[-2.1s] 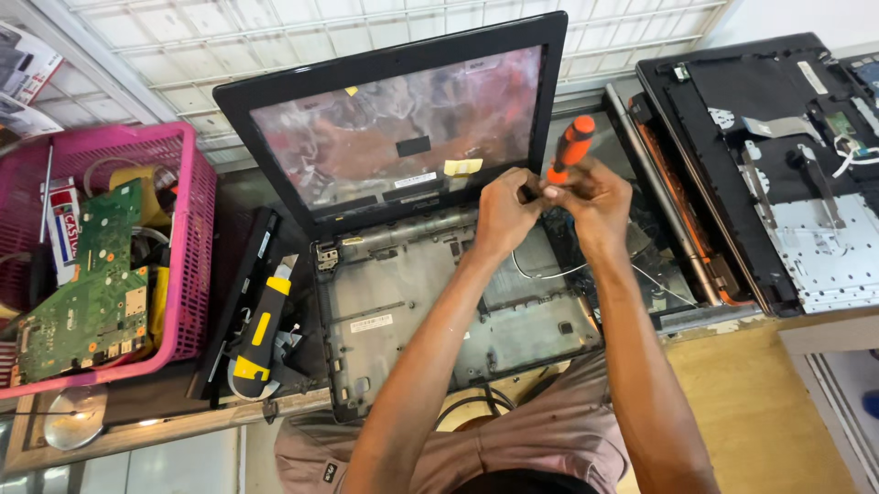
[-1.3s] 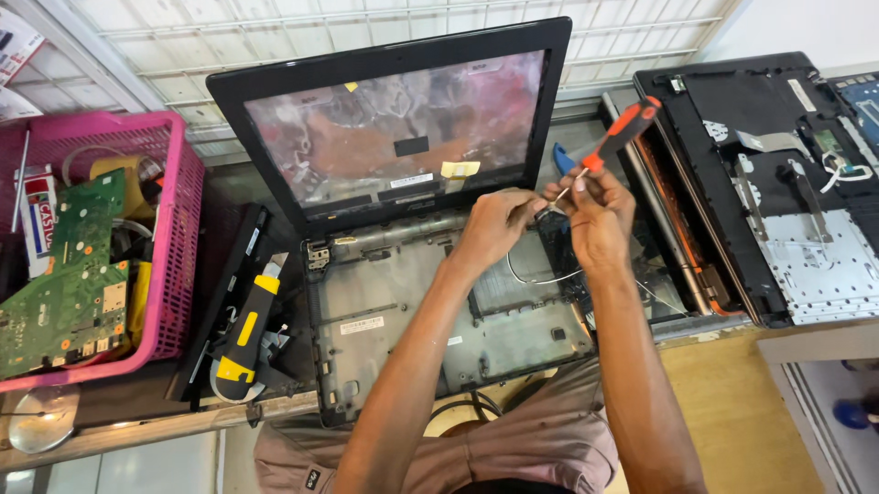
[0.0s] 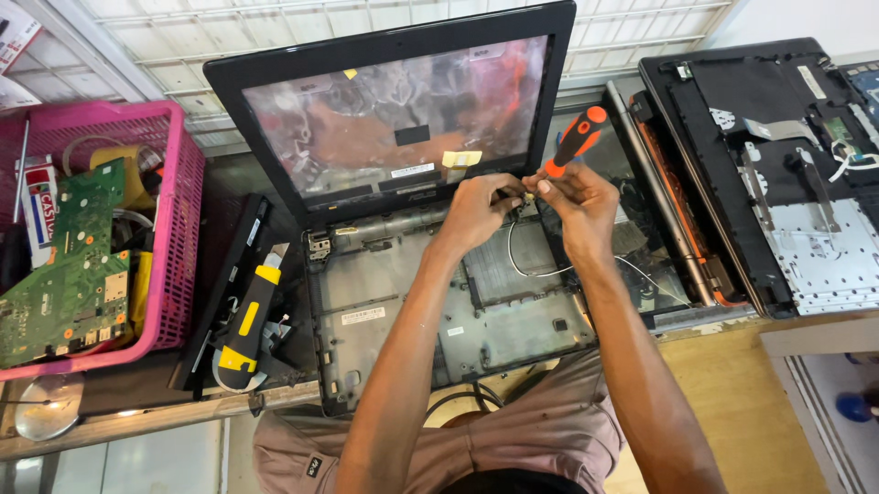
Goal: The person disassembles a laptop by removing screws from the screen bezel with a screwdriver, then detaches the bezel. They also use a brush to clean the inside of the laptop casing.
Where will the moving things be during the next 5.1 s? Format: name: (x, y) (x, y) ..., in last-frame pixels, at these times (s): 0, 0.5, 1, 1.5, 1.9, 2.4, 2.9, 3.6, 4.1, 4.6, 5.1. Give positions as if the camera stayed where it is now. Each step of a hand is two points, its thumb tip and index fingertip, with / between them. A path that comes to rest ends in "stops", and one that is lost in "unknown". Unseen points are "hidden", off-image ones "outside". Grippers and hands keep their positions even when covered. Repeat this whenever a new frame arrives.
orange and black screwdriver: (558, 165) (561, 161) (554, 154) (534, 160) (538, 162) (532, 160) (537, 159) (589, 145) (596, 147) (579, 151) (553, 152)
left hand: (523, 202)/(530, 193) (520, 201)/(529, 191) (511, 183)/(528, 175) (533, 193)/(535, 180) (534, 196)/(534, 179) (535, 196)/(532, 179) (537, 194)/(530, 182) (522, 211)/(525, 186) (523, 208)/(524, 201) (502, 185)/(509, 179) (505, 188)/(511, 183)
right hand: (537, 181)/(543, 171) (537, 179)/(545, 168) (535, 182)/(537, 166) (518, 186)/(528, 167) (522, 184)/(535, 171) (524, 182)/(534, 151) (523, 181)/(534, 155) (555, 168)/(565, 145) (563, 166)/(567, 155) (550, 166)/(553, 155) (530, 172)/(537, 160)

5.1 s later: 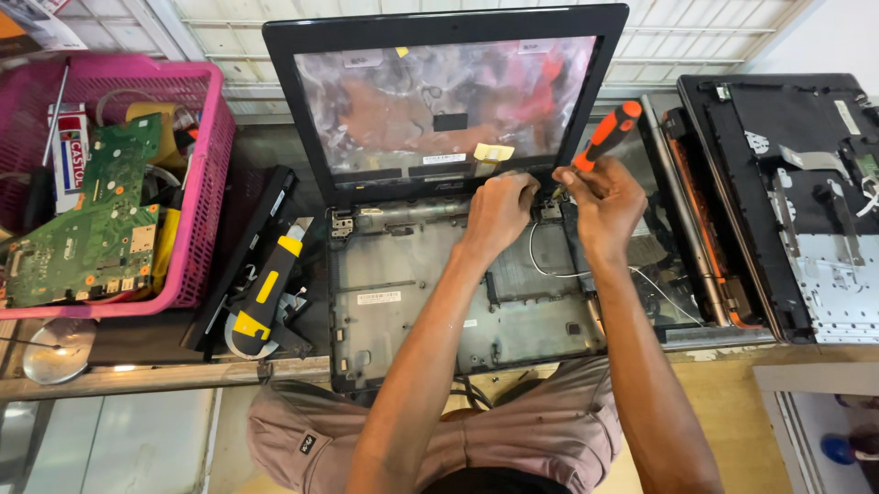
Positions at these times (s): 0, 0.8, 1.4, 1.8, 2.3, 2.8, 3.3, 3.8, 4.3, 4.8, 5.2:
orange and black screwdriver: (588, 156) (585, 161) (584, 157) (590, 158) (597, 154) (579, 153) (584, 162) (582, 160) (578, 161) (586, 170) (664, 155)
left hand: (533, 187)/(539, 184) (578, 190)/(564, 186) (581, 181)/(575, 173) (584, 180)/(583, 172) (583, 186)/(587, 176) (578, 175)/(576, 166) (583, 184)/(582, 180) (579, 182)/(575, 182) (582, 182)/(580, 179) (567, 193)/(575, 187) (563, 207)/(574, 201)
right hand: (561, 173)/(571, 162) (572, 147)/(600, 133) (615, 154)/(604, 99) (585, 150)/(608, 118) (575, 166)/(586, 125) (590, 159)/(606, 102) (667, 128)/(658, 153) (620, 151)/(628, 109) (693, 131)/(653, 112) (567, 179)/(582, 167) (640, 158)/(654, 147)

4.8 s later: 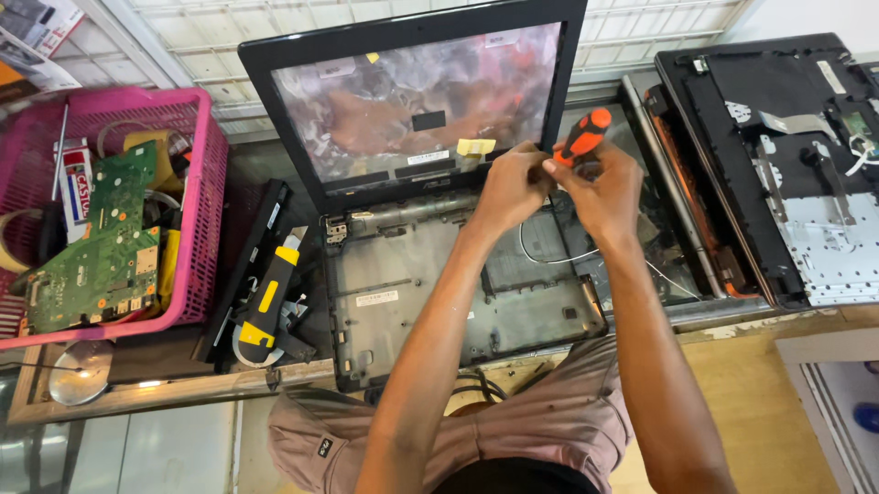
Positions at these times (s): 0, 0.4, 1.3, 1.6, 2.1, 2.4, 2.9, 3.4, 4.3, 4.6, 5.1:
orange and black screwdriver: (567, 152) (639, 129) (645, 163) (639, 183) (659, 201) (486, 208) (342, 182) (347, 182) (343, 187) (328, 182) (328, 176)
left hand: (553, 177)/(560, 171) (549, 190)/(559, 184) (482, 246)/(481, 223) (493, 315)/(486, 273) (431, 306)/(434, 285) (394, 306)/(368, 282) (402, 313)/(365, 285) (401, 313)/(365, 285) (402, 312)/(366, 286) (387, 301)/(369, 279) (332, 201)/(342, 201)
right hand: (549, 163)/(562, 149) (616, 135)/(629, 122) (612, 151)/(642, 147) (622, 175)/(629, 170) (632, 173)/(650, 172) (458, 197)/(467, 190) (309, 178)/(332, 176) (317, 178)/(338, 180) (310, 192)/(325, 186) (302, 197)/(303, 192) (293, 190)/(311, 187)

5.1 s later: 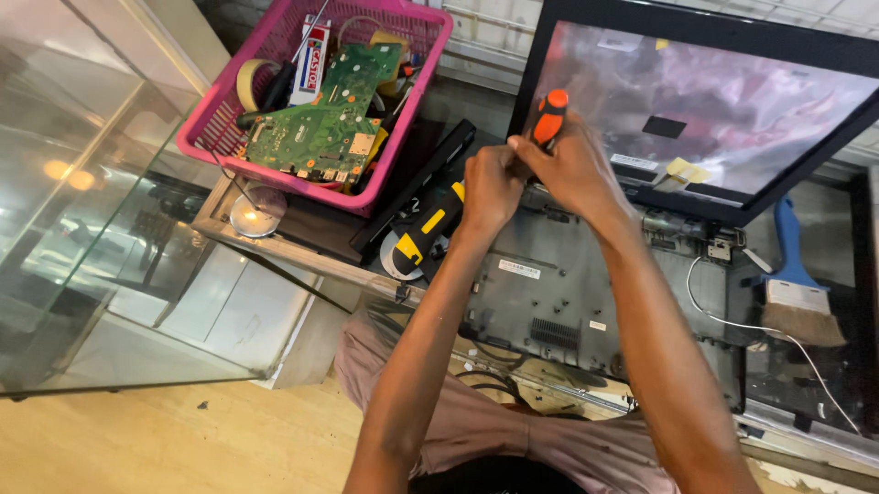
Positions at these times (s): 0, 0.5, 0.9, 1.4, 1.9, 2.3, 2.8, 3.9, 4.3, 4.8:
orange and black screwdriver: (538, 139) (539, 151) (529, 151) (535, 145) (541, 142) (537, 142) (538, 142) (526, 137) (527, 142) (572, 132)
left hand: (519, 164)/(529, 167) (543, 169)/(544, 168) (535, 166)/(526, 173) (522, 163)/(534, 151) (521, 105)/(531, 101) (514, 163)/(542, 141) (540, 166)/(536, 157) (538, 164)/(532, 170) (539, 164)/(531, 170) (507, 177)/(548, 149)
right hand: (515, 138)/(526, 143) (552, 141)/(547, 134) (569, 146)/(530, 132) (556, 137)/(533, 134) (570, 141)/(525, 128) (562, 134)/(535, 123) (545, 111)/(545, 110) (590, 97)/(582, 81) (602, 128)/(545, 134) (574, 114)/(601, 78)

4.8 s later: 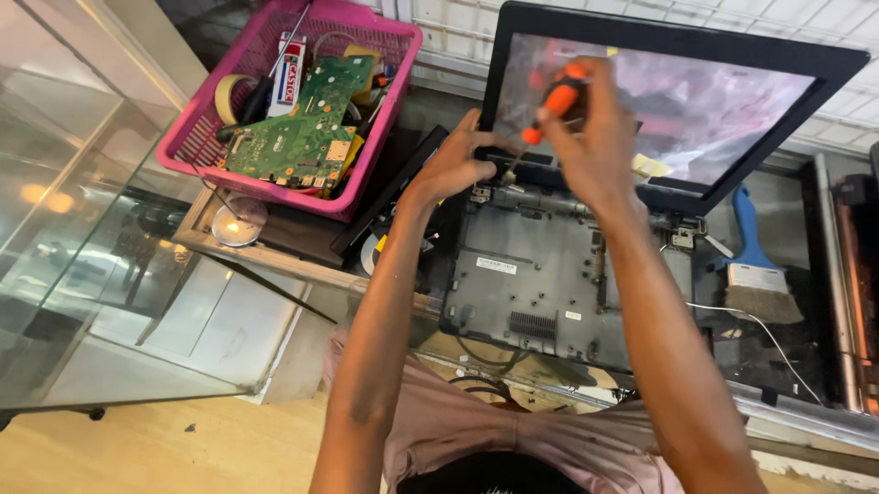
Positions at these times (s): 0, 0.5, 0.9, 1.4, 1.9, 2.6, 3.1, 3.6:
orange and black screwdriver: (540, 129) (617, 117) (624, 151) (682, 363) (650, 367) (642, 369) (847, 357) outside
laptop lid with black screen bezel: (641, 110) (648, 112) (651, 112) (627, 111) (659, 101) (600, 175) (596, 62) (706, 177)
left hand: (484, 176)/(521, 148) (513, 162)/(510, 171) (515, 150)/(508, 165) (490, 111)/(494, 100) (515, 89)/(516, 74) (478, 98)/(467, 73) (443, 111)/(438, 112) (460, 189)/(455, 217)
right hand: (541, 113)/(562, 78) (639, 104)/(680, 90) (638, 143)/(690, 126) (670, 326)/(672, 290) (640, 335)/(659, 275) (618, 324)/(638, 282) (805, 350)/(849, 307) (862, 317)/outside

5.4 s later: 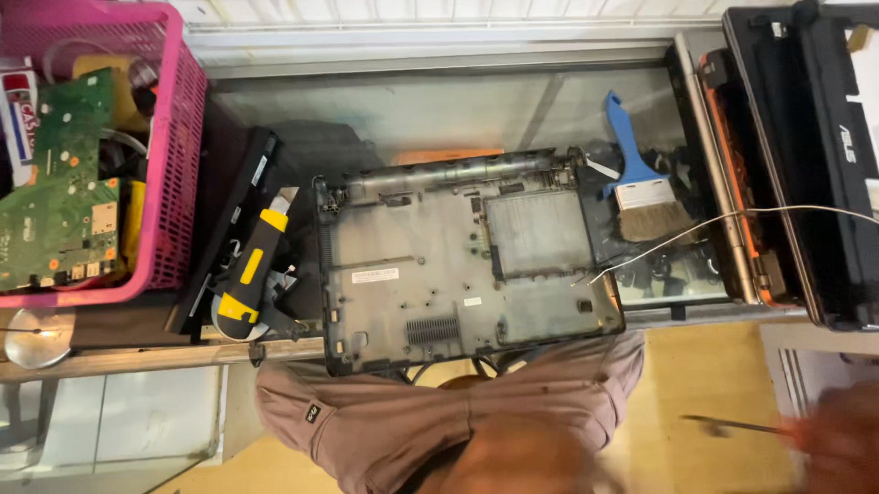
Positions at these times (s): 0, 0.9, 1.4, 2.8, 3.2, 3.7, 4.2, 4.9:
laptop bottom casing: (464, 263) (464, 263) (464, 263) (464, 263) (464, 263) (464, 263) (489, 272) (355, 231)
blue-handled paintbrush: (639, 178) (678, 132) (543, 171) (454, 245) (330, 215) (656, 329) (667, 345) (691, 326)
left hand: (613, 459)/(621, 386) (215, 317)/(186, 279) (208, 313)/(193, 261) (386, 366)/(387, 299) (394, 334)/(394, 309) (371, 276)/(335, 252) (351, 234)/(338, 240) (228, 302)/(192, 272)

